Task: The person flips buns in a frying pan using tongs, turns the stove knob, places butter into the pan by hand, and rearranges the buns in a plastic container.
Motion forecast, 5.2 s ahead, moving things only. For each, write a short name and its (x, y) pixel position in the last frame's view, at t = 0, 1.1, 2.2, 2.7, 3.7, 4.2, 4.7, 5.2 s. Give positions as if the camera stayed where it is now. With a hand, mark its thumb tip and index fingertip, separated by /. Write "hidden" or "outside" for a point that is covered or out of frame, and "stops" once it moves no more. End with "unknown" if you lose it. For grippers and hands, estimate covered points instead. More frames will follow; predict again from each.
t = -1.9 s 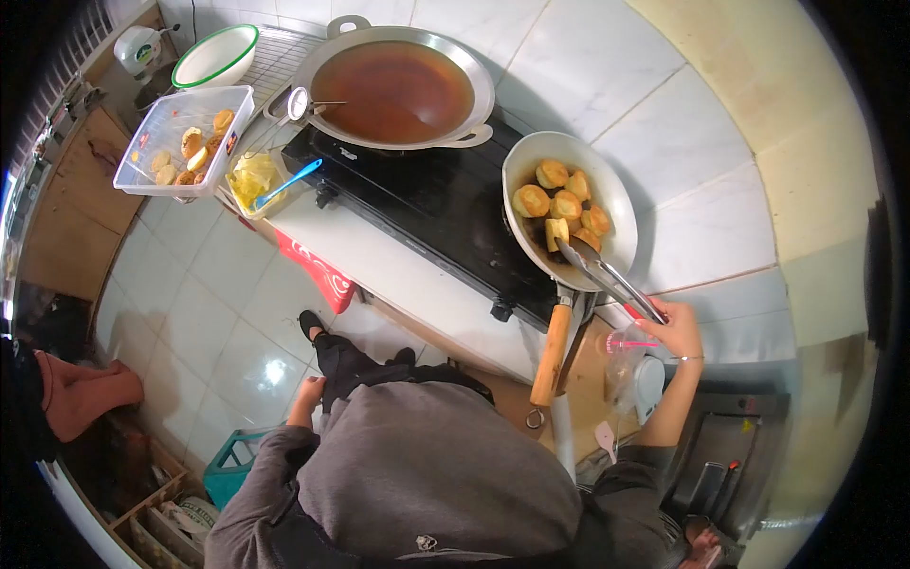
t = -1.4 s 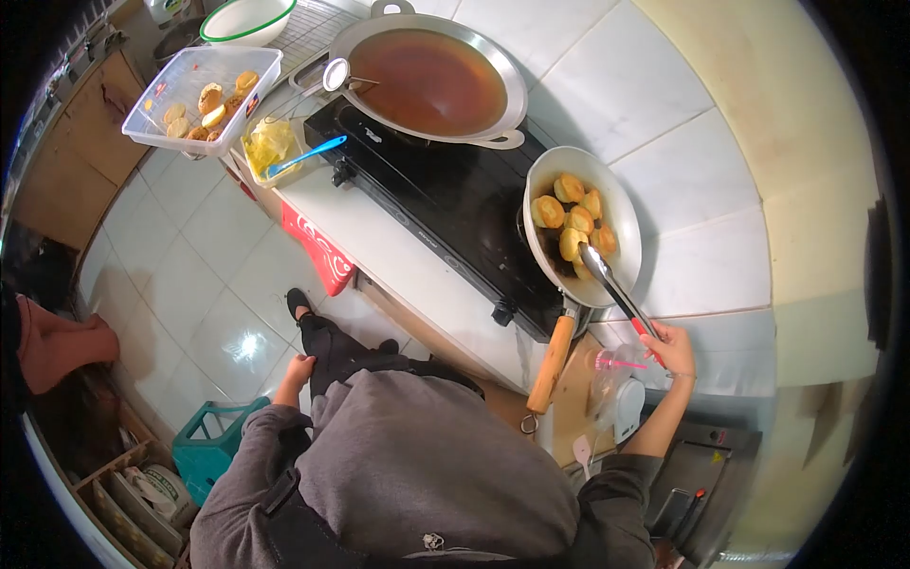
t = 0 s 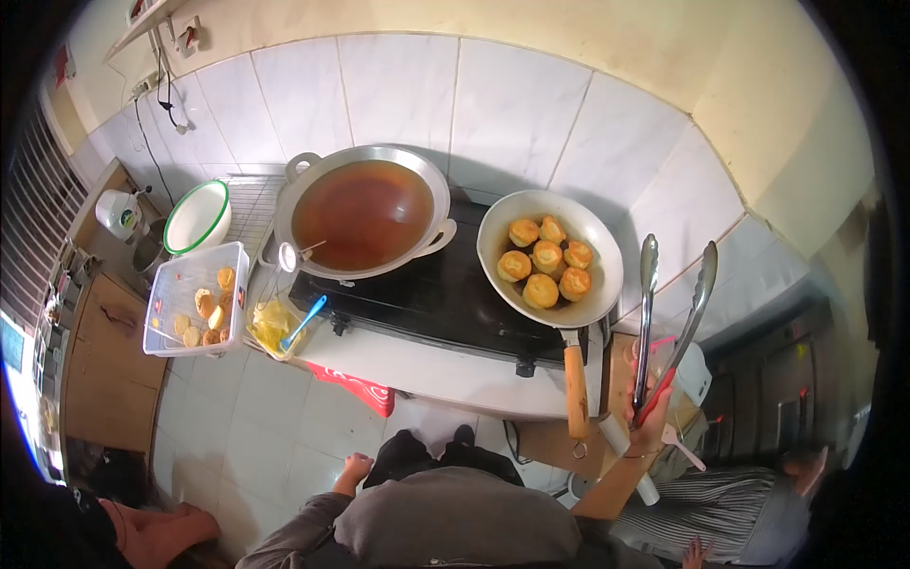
metal tongs with red grips: (665, 334) (645, 333) (580, 237) (578, 235) (569, 234) (561, 233) (558, 242) (572, 227)
left hand: (371, 462)/(366, 459) (330, 463)/(329, 461) (371, 458)/(371, 459) (367, 455)/(369, 459) (367, 458)/(368, 462) (367, 460)/(368, 464) (369, 465)/(370, 468) (371, 465)/(374, 470)
right hand: (678, 387)/(638, 363) (619, 406)/(634, 387) (609, 252)/(618, 260) (605, 247)/(615, 258) (598, 250)/(608, 240) (588, 256)/(602, 253) (589, 262)/(593, 233) (605, 239)/(613, 257)

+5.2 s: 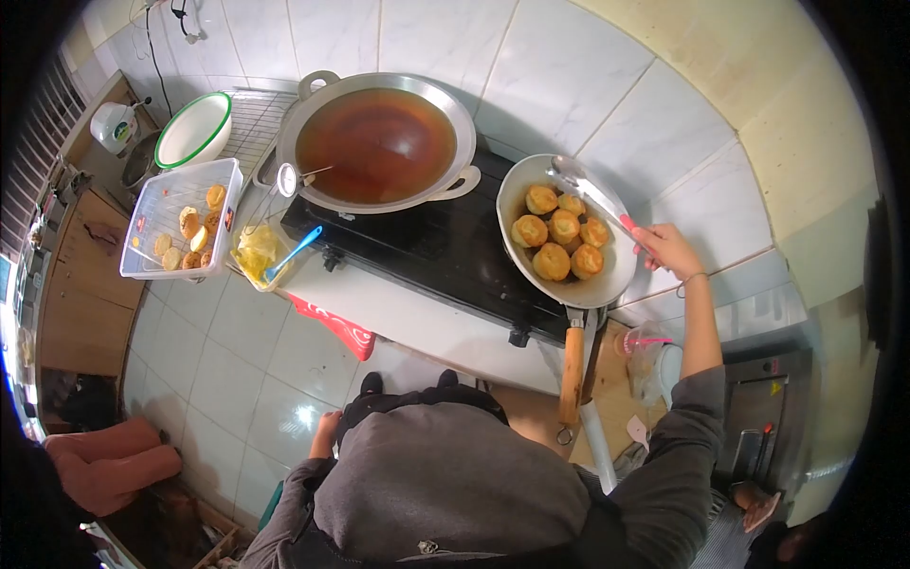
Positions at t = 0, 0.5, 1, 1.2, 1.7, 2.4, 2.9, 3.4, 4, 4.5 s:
metal tongs with red grips: (604, 206) (595, 226) (598, 229) (617, 211) (612, 218) (634, 228) (634, 227) (632, 233) (656, 264) (671, 315)
golden bun: (572, 205) (572, 205) (572, 205) (572, 205) (578, 200) (577, 201) (574, 202) (573, 200) (629, 183) (644, 211)
left hand: (341, 411)/(344, 415) (344, 411)/(342, 413) (348, 411)/(347, 415) (350, 412)/(348, 415) (351, 410)/(350, 412) (352, 410)/(351, 413) (351, 409)/(351, 414) (353, 409)/(353, 413) (349, 408)/(348, 405) (366, 381)/(366, 375)
right hand: (637, 228)/(639, 248) (618, 236)/(621, 256) (622, 233)/(622, 255) (638, 226)/(637, 249) (627, 240)/(646, 234) (655, 234)/(657, 248) (654, 232)/(657, 247) (655, 234)/(652, 249) (680, 298)/(655, 302) (687, 347)/(663, 344)

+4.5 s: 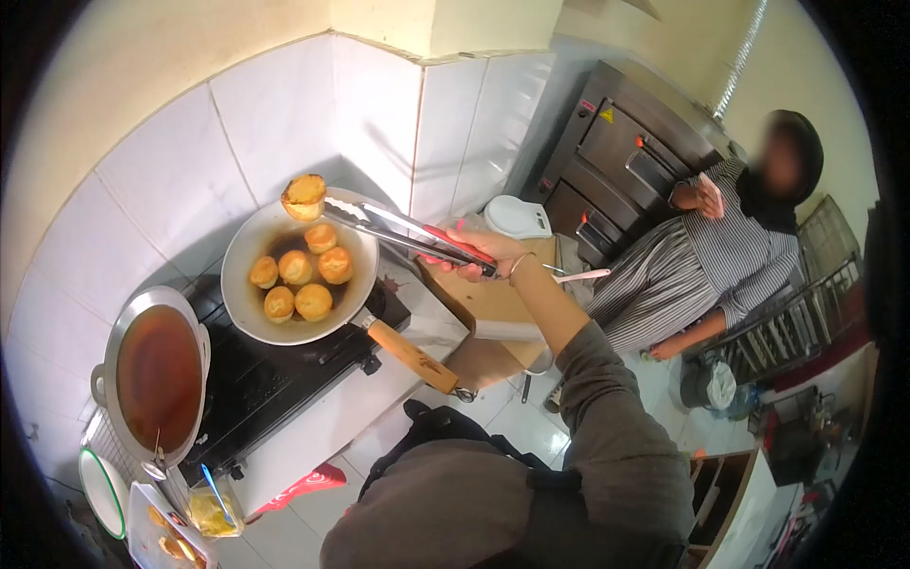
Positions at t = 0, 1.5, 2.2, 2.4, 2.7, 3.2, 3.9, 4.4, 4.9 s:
metal tongs with red grips: (405, 232) (326, 212) (136, 552) (154, 558) (147, 566) (121, 450) (328, 233) (357, 231) (355, 230)
golden bun: (304, 196) (231, 181) (117, 532) (157, 553) stops
golden bun: (321, 238) (321, 238) (321, 238) (321, 238) (321, 238) (317, 240) (310, 243) (307, 240) (300, 240)
left hand: (361, 492)/(356, 489) (371, 509)/(375, 512) outside outside outside outside outside outside outside
right hand: (449, 231)/(431, 255) (387, 207)/(370, 242) (132, 540)/(148, 547) (151, 549)/(164, 555) (145, 559)/(156, 561) (180, 518)/(203, 505) (359, 233)/(374, 212) (383, 221)/(402, 226) (375, 225)/(390, 225)

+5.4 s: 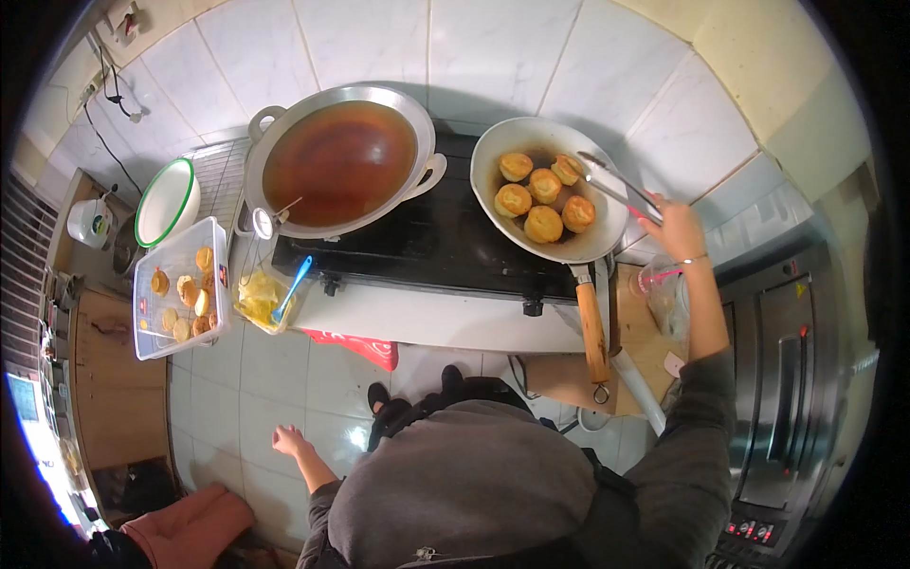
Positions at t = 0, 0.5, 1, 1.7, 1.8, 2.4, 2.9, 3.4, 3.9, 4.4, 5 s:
metal tongs with red grips: (619, 189) (630, 236) (640, 227) (628, 232) (637, 220) (637, 210) (609, 207) (614, 197) (602, 196) (633, 206) (615, 217)
golden bun: (545, 185) (545, 185) (545, 185) (545, 185) (545, 185) (545, 185) (545, 185) (555, 172) (545, 174) (566, 154) (547, 181)
left hand: (279, 426)/(276, 431) (283, 419)/(278, 424) (285, 431)/(282, 436) (289, 431)/(286, 435) (288, 429)/(286, 432) (291, 428)/(289, 433) (293, 436)/(291, 441) (296, 444)/(293, 450) (296, 443)/(294, 450) (301, 444)/(298, 450) (303, 435)/(298, 440)
right hand: (646, 221)/(657, 201) (657, 266)/(670, 243) (673, 250)/(672, 254) (664, 262)/(674, 235) (671, 255)/(677, 242) (668, 229)/(677, 242) (647, 228)/(646, 193) (652, 216)/(653, 219) (642, 217)/(640, 219) (676, 237)/(664, 253) (653, 233)/(648, 243)

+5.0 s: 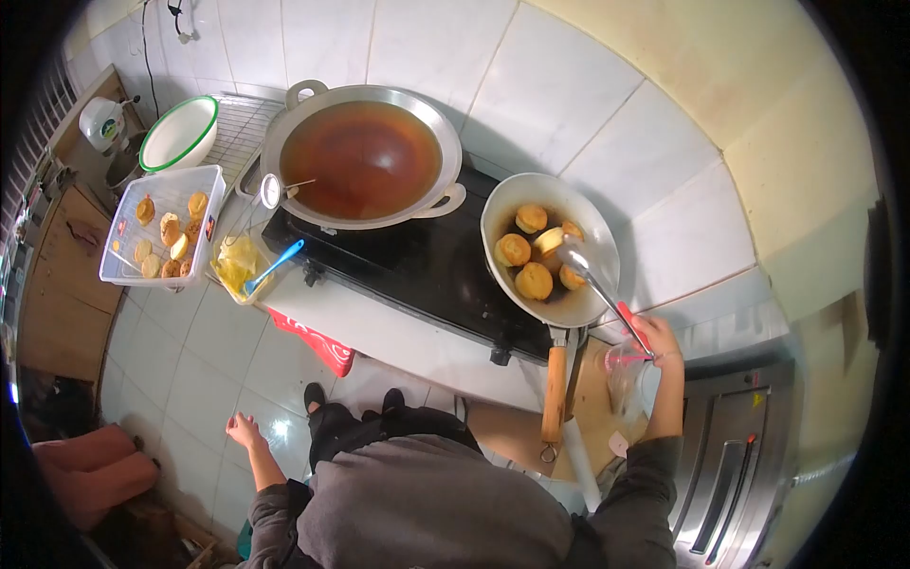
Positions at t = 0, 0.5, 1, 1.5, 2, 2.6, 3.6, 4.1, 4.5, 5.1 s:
metal tongs with red grips: (604, 293) (590, 248) (597, 236) (587, 227) (600, 228) (303, 121) (141, 131) (696, 278) (606, 282) (573, 268)
golden bun: (530, 218) (530, 218) (540, 212) (538, 215) (548, 199) (240, 113) (174, 199) stops
left hand: (239, 413)/(232, 417) (239, 417)/(233, 422) (237, 428)/(232, 434) (236, 425)/(231, 429) (237, 429)/(231, 431) (185, 383)/(184, 385) (228, 356)/(232, 353) (481, 375)/(475, 380) (501, 358)/(497, 364) (466, 367)/(462, 363)
right hand: (636, 316)/(628, 325) (614, 279)/(629, 254) (622, 254)/(626, 267) (623, 249)/(627, 265) (635, 249)/(634, 268) (365, 103)/(385, 149) (139, 110)/(168, 146) (723, 337)/(689, 338) (628, 325)/(646, 283) (613, 296)/(620, 304)

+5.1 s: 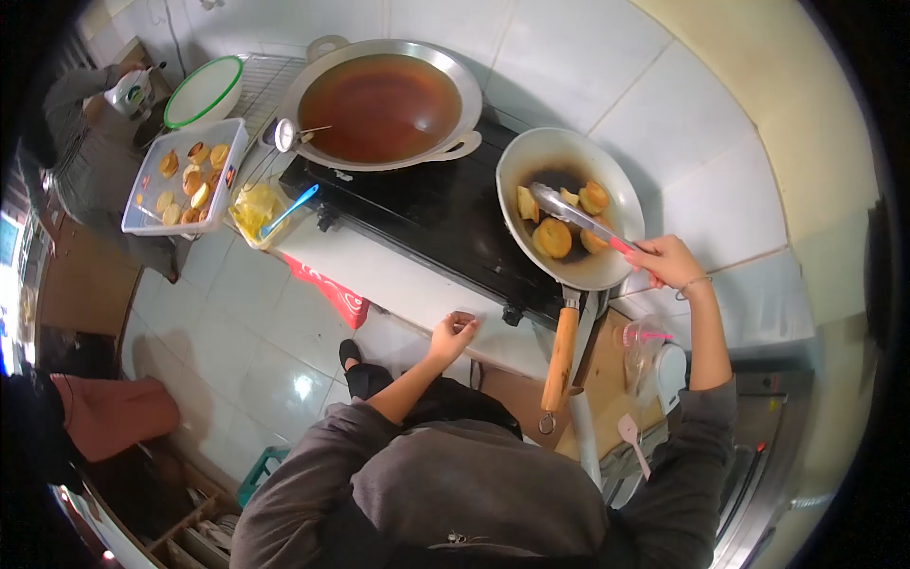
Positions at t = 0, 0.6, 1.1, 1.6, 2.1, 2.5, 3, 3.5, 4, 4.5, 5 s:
metal tongs with red grips: (590, 223) (580, 220) (579, 209) (571, 210) (598, 213) (611, 206) (612, 154) (186, 98) (152, 170) (556, 13) (599, 212)
golden bun: (528, 203) (525, 193) (522, 192) (518, 198) (543, 192) (552, 176) (527, 109) (176, 109) (157, 172) (177, 169) (177, 169)
left hand: (474, 323)/(472, 319) (501, 328)/(498, 324) (490, 324)/(487, 321) (480, 322)/(480, 320) (481, 325)/(481, 323) (503, 330)/(502, 328) (438, 354)/(440, 361) (206, 290)/(215, 294) (186, 273)/(192, 272) (351, 344)/(348, 353) (514, 323)/(506, 331)
right hand: (631, 257)/(638, 268) (621, 245)/(625, 253) (628, 235)/(627, 244) (616, 230)/(627, 246) (640, 227)/(639, 237) (654, 236)/(648, 233) (682, 195)/(662, 196) (208, 83)/(225, 98) (162, 180)/(186, 170) (627, 112)/(666, 90) (618, 243)/(640, 255)

